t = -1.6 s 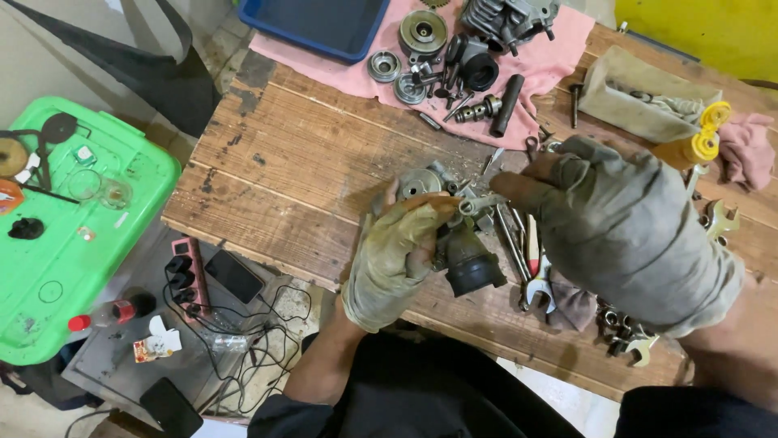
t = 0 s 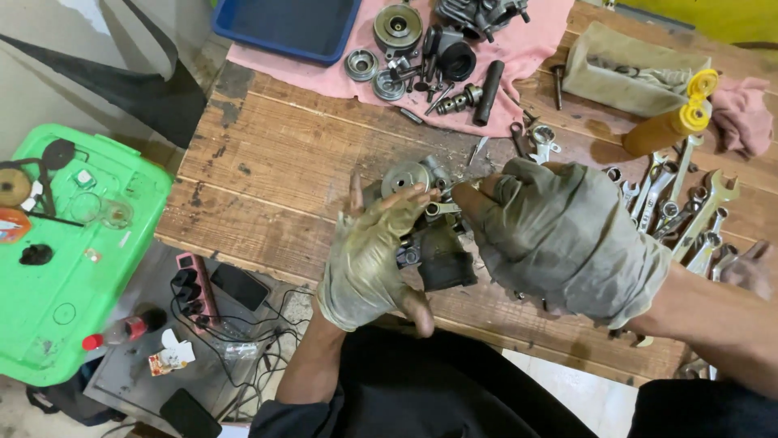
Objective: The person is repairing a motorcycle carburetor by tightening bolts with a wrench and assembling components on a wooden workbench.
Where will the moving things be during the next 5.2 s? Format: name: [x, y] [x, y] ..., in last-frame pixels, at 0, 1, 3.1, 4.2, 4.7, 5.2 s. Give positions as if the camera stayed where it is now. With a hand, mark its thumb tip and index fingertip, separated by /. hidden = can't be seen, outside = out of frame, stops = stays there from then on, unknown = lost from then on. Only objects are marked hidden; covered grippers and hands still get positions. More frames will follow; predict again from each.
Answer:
small silver combination wrench: [462, 207] [477, 226] [460, 205] [464, 196] [446, 196] [444, 198]
left hand: [439, 332]/[428, 194] [426, 230]/[419, 201] [447, 222]/[437, 199] [455, 236]/[430, 198] [453, 243]/[437, 201] [440, 223]/[429, 200]
right hand: [518, 182]/[507, 175] [465, 216]/[561, 209] [517, 179]/[492, 186] [473, 193]/[469, 181] [483, 148]/[460, 145] [482, 70]/[468, 42]

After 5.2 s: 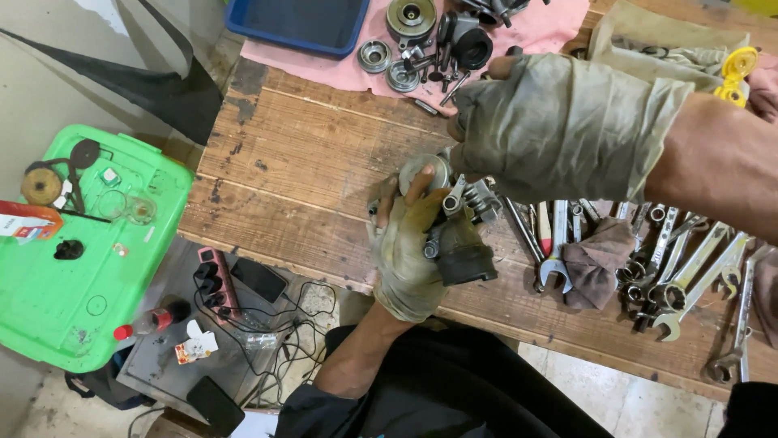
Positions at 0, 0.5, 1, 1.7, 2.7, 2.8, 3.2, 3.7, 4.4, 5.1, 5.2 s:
metal engine cylinder head with black intake boot: [442, 217] [443, 212] [442, 207] [445, 209] [447, 204] [446, 201] [445, 210] stops
small silver combination wrench: [462, 181] [465, 188] [474, 182] [467, 178] [479, 181] [484, 184] [479, 188] [475, 181] [462, 185] [477, 195] [478, 195]
left hand: [458, 208]/[446, 184] [471, 210]/[439, 188] [467, 205]/[437, 187] [479, 221]/[453, 182] [468, 196]/[446, 185] [464, 194]/[450, 180] [481, 211]/[438, 187] [482, 205]/[454, 179] [480, 213]/[446, 189] [459, 201]/[446, 190] [461, 202]/[442, 190]
right hand: [503, 45]/[488, 16] [503, 72]/[512, 34] [490, 192]/[485, 197] [468, 146]/[485, 154] [502, 170]/[506, 187] [508, 169]/[544, 166] [502, 167]/[516, 182] [487, 172]/[485, 170] [481, 153]/[485, 155] [522, 187]/[527, 179] [497, 198]/[549, 162]

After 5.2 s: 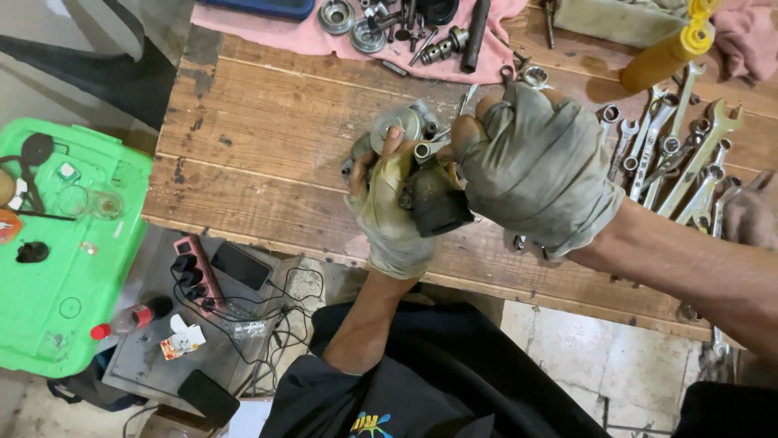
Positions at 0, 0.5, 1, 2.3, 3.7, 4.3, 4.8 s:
small silver combination wrench: [445, 142] [454, 123] [439, 124] [455, 126] [451, 132] stops
left hand: [433, 160]/[411, 148] [455, 159]/[413, 139] [455, 158]/[425, 128] [452, 152]/[419, 138] [440, 147]/[415, 135] [443, 152]/[417, 138] [434, 151]/[420, 141]
right hand: [462, 140]/[517, 103] [468, 107]/[473, 100] [460, 80]/[455, 83] [471, 121]/[475, 104] [463, 113]/[461, 103] [459, 116]/[477, 127] [485, 102]/[470, 107]

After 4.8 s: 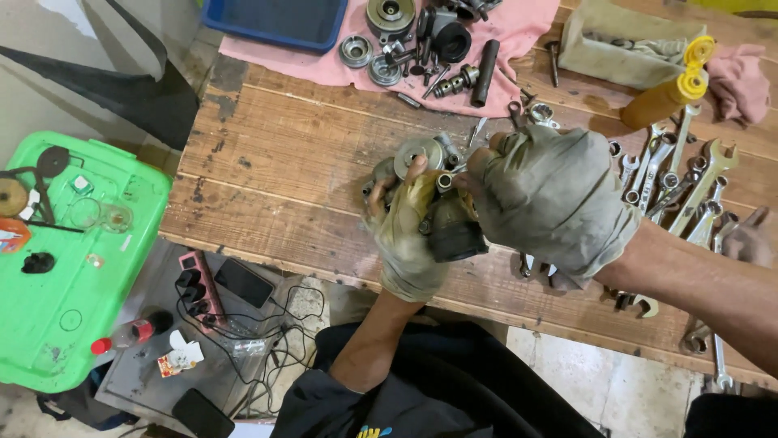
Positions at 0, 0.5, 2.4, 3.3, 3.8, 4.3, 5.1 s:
metal engine cylinder head with black intake boot: [433, 195] [428, 198] [435, 201] [440, 192] [440, 190] [451, 186] [438, 196]
small silver combination wrench: [464, 175] [458, 178] hidden [501, 146] [516, 162] [525, 163] [525, 163]
left hand: [447, 190]/[433, 180] [445, 198]/[430, 180] [467, 193]/[435, 178] [437, 206]/[430, 172] [445, 251]/[424, 178] [433, 179]/[436, 122] [425, 229]/[379, 188]
right hand: [494, 147]/[482, 153] [461, 169]/[506, 177] [413, 144]/[431, 123] [516, 159]/[521, 148] [511, 181]/[511, 163] [508, 238]/[517, 171] [536, 177]/[467, 120]

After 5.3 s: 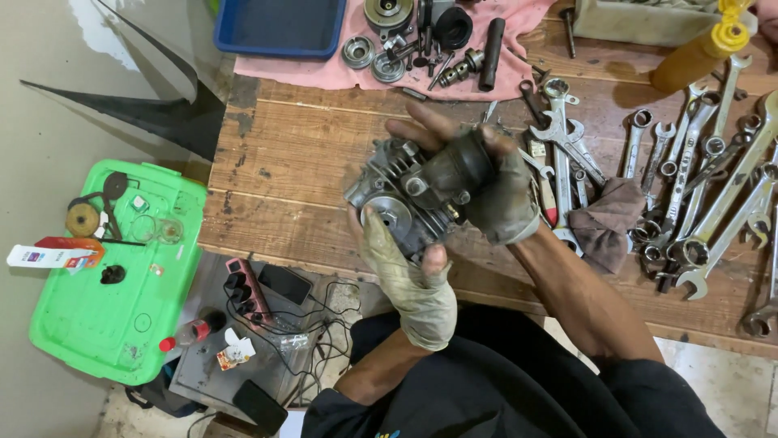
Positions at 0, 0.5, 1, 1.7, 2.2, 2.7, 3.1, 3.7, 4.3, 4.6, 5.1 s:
small silver combination wrench: [526, 156] [526, 156] [526, 156] [523, 143] [530, 148] [490, 149] [488, 158] [493, 140] [479, 162] [507, 135] [479, 143]
left hand: [443, 247]/[369, 208] [440, 259]/[377, 213] [447, 194]/[426, 114] [462, 198]/[405, 120] [468, 200]/[447, 103] [455, 196]/[438, 114] [458, 192]/[436, 109] [454, 196]/[442, 118] [455, 194]/[443, 106] [451, 201]/[442, 109] [451, 199]/[437, 120]
right hand: [497, 135]/[418, 101] [451, 102]/[384, 101] [534, 119]/[529, 98] [512, 150]/[529, 143] [534, 164]/[524, 140] [496, 152]/[481, 149] [496, 163]/[489, 163] [492, 154]/[481, 146] [490, 172]/[480, 156] [515, 147]/[509, 138] [478, 126]/[491, 146]

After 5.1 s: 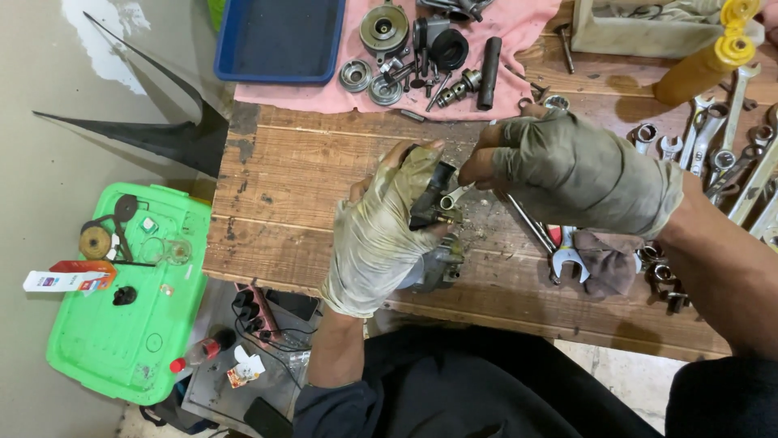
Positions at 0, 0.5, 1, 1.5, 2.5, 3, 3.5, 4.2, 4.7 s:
small silver combination wrench: [469, 186] [489, 196] [462, 198] [467, 215] [468, 214] [469, 195] [466, 190] [469, 200] [471, 212]
right hand: [468, 166]/[482, 187] [509, 220]/[486, 203] [501, 178]/[451, 183] [473, 226]/[475, 197] [484, 217]/[496, 232] [495, 190]/[464, 183] [514, 184]/[461, 177] [481, 175]/[508, 206] [483, 206]/[483, 217]

